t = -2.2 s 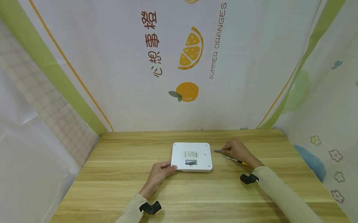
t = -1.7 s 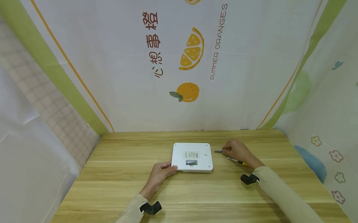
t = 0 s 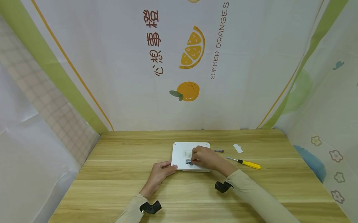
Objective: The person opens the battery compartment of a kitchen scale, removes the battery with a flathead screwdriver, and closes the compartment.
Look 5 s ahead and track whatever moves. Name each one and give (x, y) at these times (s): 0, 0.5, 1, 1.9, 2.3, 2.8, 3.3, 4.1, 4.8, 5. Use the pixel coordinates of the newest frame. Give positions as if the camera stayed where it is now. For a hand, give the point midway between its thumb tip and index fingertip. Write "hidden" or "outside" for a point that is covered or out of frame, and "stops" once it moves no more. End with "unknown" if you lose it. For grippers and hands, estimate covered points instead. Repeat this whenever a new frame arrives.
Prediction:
small dark battery: (191, 162) (192, 161) (201, 152) (219, 152) stops
white battery cover: (238, 148) (238, 148) (238, 148) (238, 148) (238, 148) (238, 148) (238, 148) (239, 148) (240, 142) (240, 140)
right hand: (189, 164) (190, 163) (201, 154) (218, 153) (218, 156) (220, 153) (237, 141) (237, 148) (239, 143) (239, 141)

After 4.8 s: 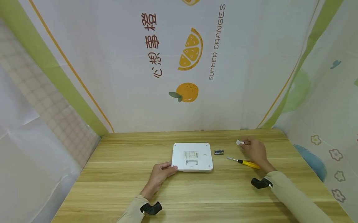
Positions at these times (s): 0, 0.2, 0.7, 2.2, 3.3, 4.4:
white battery cover: (240, 142) (240, 140) (225, 141) (191, 162) stops
right hand: (239, 143) (239, 141) (224, 143) (187, 166) (199, 158) (206, 163)

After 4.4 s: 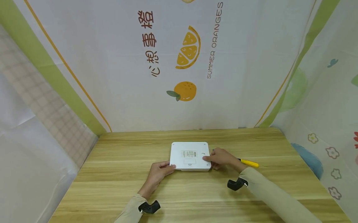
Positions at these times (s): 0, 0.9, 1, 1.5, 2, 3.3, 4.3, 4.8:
white kitchen scale: (190, 155) (191, 152) (191, 151) (190, 150) (194, 159) (194, 171) (193, 172) (193, 175)
right hand: (205, 162) (206, 160) (206, 160) (205, 157) (212, 160) (211, 163) (210, 166) (210, 168)

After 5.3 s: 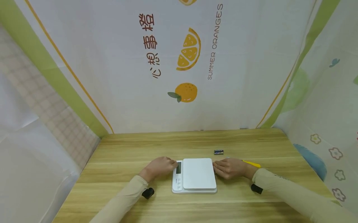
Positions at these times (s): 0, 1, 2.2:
left hand: (170, 165) (173, 167) (170, 183)
right hand: (212, 169) (210, 193) (209, 164)

